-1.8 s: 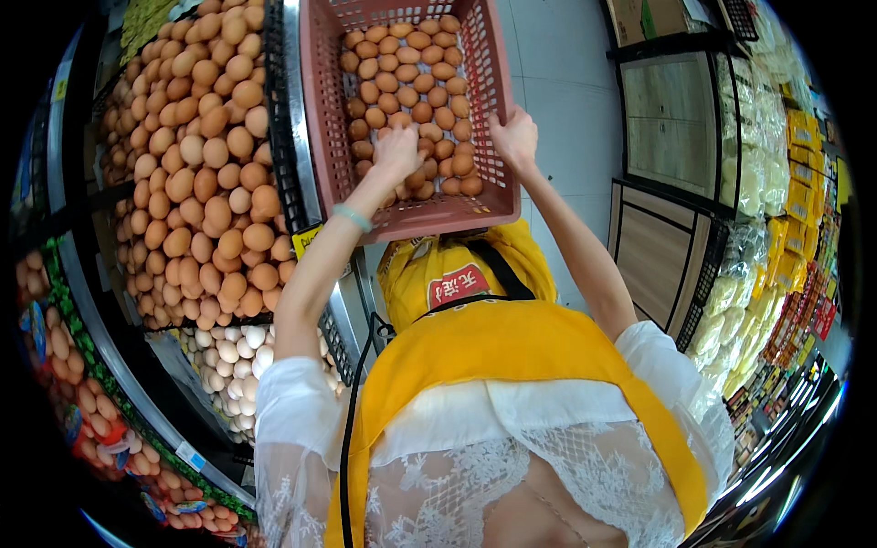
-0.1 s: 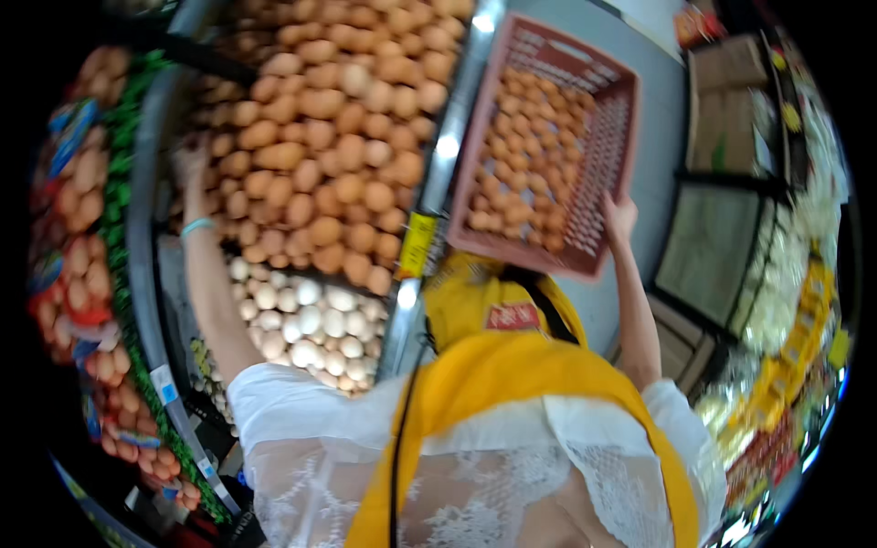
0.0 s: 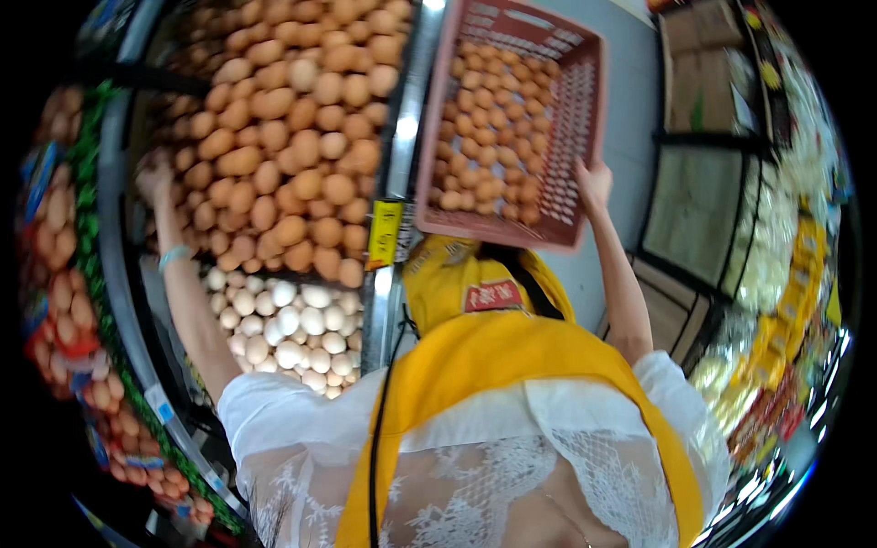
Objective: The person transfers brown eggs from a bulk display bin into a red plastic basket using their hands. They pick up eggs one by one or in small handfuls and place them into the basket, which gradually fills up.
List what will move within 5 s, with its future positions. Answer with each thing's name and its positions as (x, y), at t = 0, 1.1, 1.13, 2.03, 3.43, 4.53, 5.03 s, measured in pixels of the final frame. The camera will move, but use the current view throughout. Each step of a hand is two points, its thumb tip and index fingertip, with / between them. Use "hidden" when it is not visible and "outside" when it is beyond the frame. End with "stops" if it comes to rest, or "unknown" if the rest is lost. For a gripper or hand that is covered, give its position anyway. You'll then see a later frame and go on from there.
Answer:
brown egg: hidden (508, 168) (475, 156) (161, 147) (242, 20) hidden hidden
left hand: (160, 151)/(154, 159) (503, 172)/(489, 150) (492, 166)/(478, 144) (170, 135)/(165, 135) (262, 19)/(232, 14) (483, 159)/(476, 146) (455, 197)/(449, 193)

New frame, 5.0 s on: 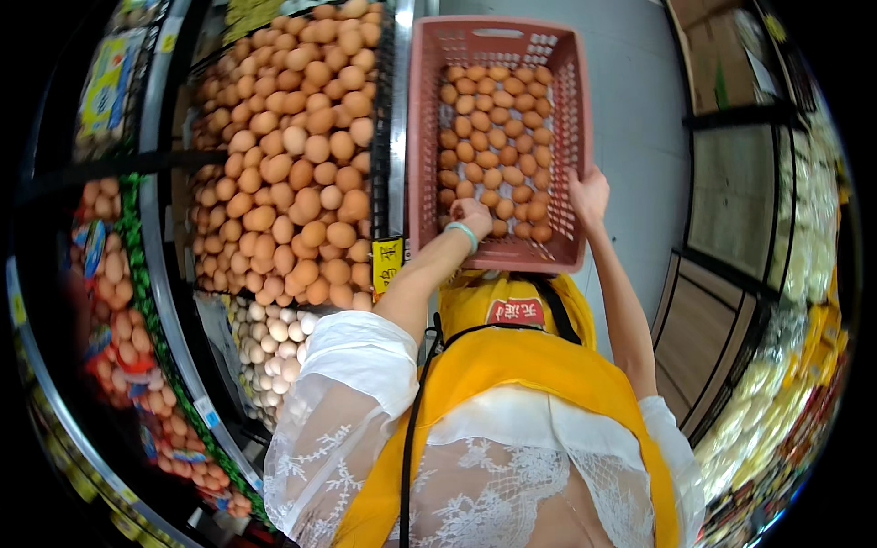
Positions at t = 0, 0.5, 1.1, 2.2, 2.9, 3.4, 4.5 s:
red plastic basket: (497, 148) (499, 146) (504, 145) (495, 142) (516, 140) (519, 142) (498, 144)
brown egg: (459, 211) (343, 136) (224, 113) hidden hidden hidden hidden
brown egg: (541, 233) (541, 233) (541, 233) (541, 233) (194, 235) (205, 223) hidden
left hand: (472, 220)/(467, 217) (348, 137)/(339, 122) (235, 125)/(222, 116) (552, 216)/(536, 190) (197, 229)/(184, 233) (208, 219)/(196, 214) (551, 237)/(546, 221)
right hand: (570, 167)/(580, 171) (575, 164)/(584, 164) (581, 170)/(589, 171) (571, 167)/(579, 166) (587, 161)/(597, 160) (590, 166)/(599, 165) (571, 169)/(581, 165)

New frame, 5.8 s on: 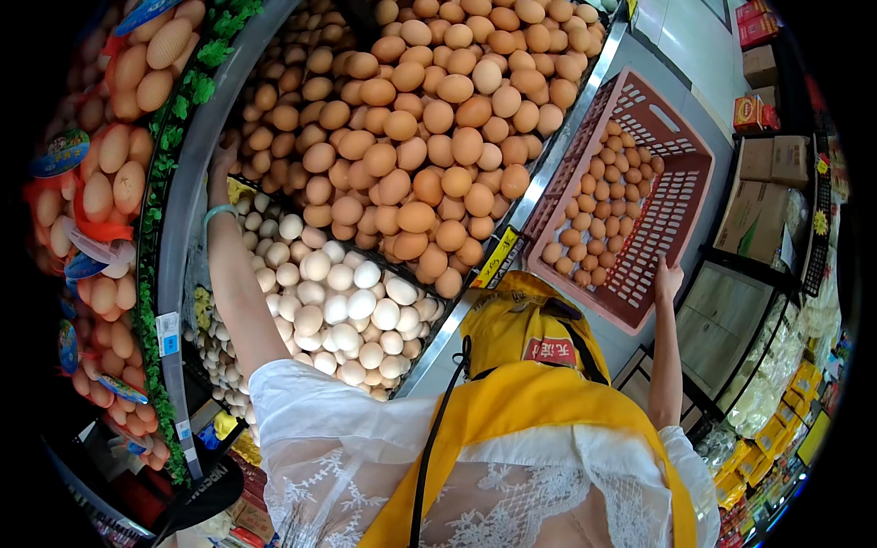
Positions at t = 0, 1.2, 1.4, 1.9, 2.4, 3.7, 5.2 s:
brown egg: hidden hidden hidden (612, 246) (427, 155) hidden hidden
brown egg: hidden hidden hidden hidden hidden (580, 276) (317, 75)
left hand: (235, 138)/(227, 133) (587, 273)/(583, 272) (586, 276)/(584, 275) (596, 280)/(600, 272) (454, 172)/(416, 140) (576, 274)/(583, 270) (331, 80)/(312, 58)
right hand: (662, 255)/(667, 256) (646, 247)/(647, 253) (651, 253)/(652, 253) (655, 254)/(656, 253) (655, 250)/(655, 249) (649, 249)/(651, 255) (656, 250)/(657, 248)

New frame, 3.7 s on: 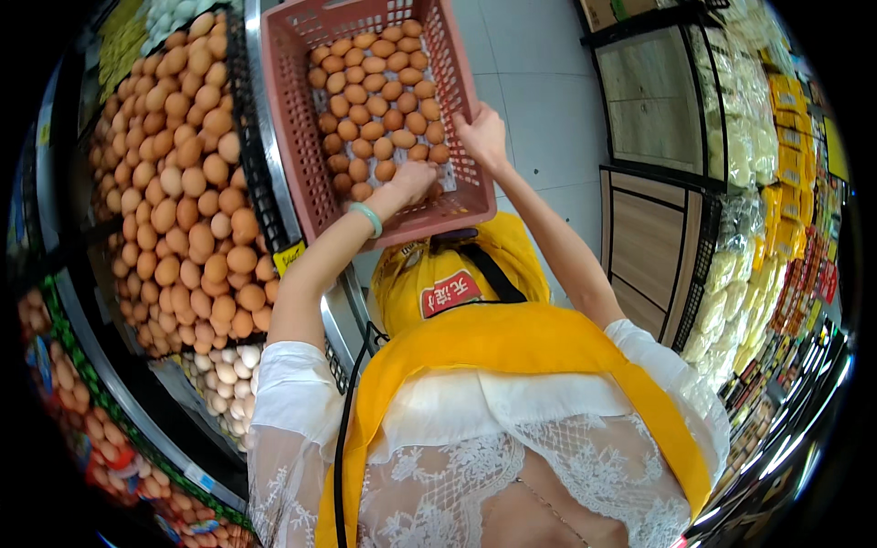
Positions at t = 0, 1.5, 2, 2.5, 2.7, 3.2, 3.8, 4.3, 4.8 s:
brown egg: (433, 188) (133, 267) hidden hidden hidden hidden hidden hidden hidden
brown egg: hidden hidden (441, 154) (441, 154) (439, 155) (172, 225) (117, 242) hidden hidden
left hand: (426, 190)/(432, 180) (140, 262)/(123, 261) (375, 177)/(372, 158) (433, 178)/(434, 176) (444, 174)/(444, 171) (204, 212)/(185, 202) (116, 231)/(116, 235) (145, 207)/(143, 202) (416, 183)/(414, 179)
right hand: (457, 114)/(470, 114) (472, 105)/(478, 99) (460, 109)/(473, 107) (457, 120)/(469, 119) (460, 117)/(470, 111) (470, 110)/(474, 104) (476, 107)/(483, 105) (467, 110)/(478, 111) (458, 119)/(466, 115)

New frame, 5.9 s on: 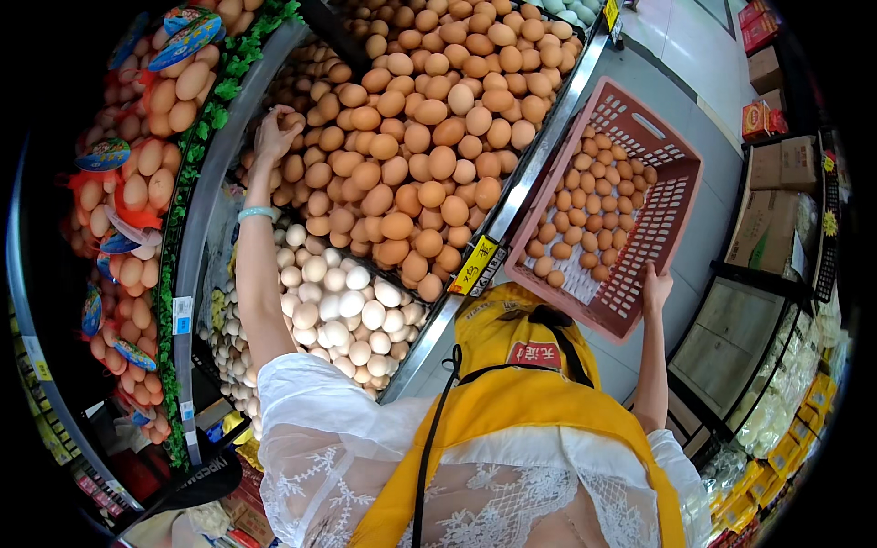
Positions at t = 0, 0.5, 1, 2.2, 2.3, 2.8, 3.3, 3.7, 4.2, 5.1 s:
brown egg: hidden hidden (568, 232) (288, 140) (297, 133) hidden hidden hidden hidden hidden
brown egg: hidden hidden hidden hidden hidden hidden hidden hidden (378, 130) (292, 79)
left hand: (299, 121)/(290, 113) (279, 105)/(277, 103) (559, 256)/(565, 248) (303, 141)/(286, 129) (311, 136)/(295, 122) (382, 123)/(364, 108) (556, 281)/(557, 273) (555, 282)/(553, 278) (393, 140)/(382, 116) (300, 81)/(297, 78)

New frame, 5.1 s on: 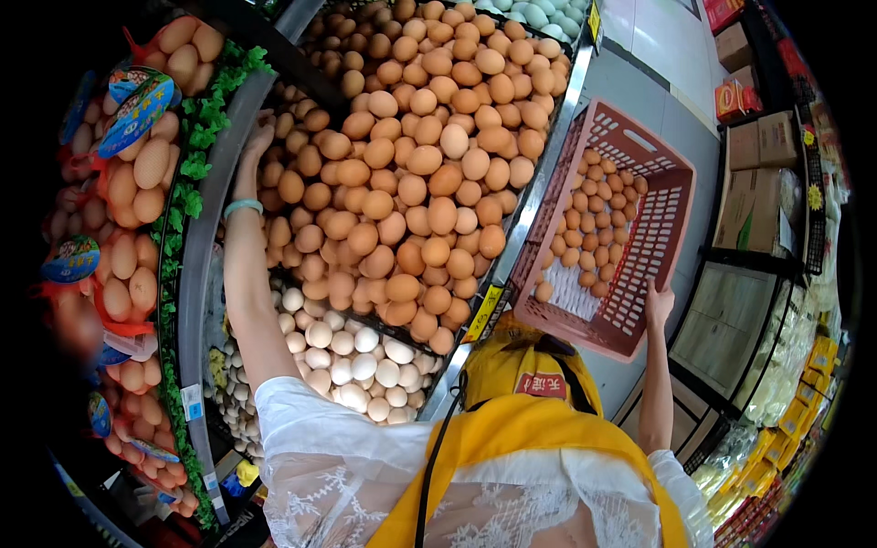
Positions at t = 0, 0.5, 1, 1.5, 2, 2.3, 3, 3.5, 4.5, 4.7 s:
brown egg: hidden hidden hidden hidden (372, 193) (329, 180) hidden hidden hidden hidden
brown egg: hidden hidden hidden hidden (539, 281) (539, 281) (533, 275) (530, 271) (274, 267) (278, 260)
left hand: (275, 122)/(271, 119) (577, 270)/(582, 258) (546, 291)/(542, 287) (558, 300)/(556, 291) (407, 206)/(380, 180) (342, 186)/(317, 170) (597, 260)/(591, 245) (530, 280)/(526, 275) (288, 267)/(266, 260) (280, 260)/(267, 258)

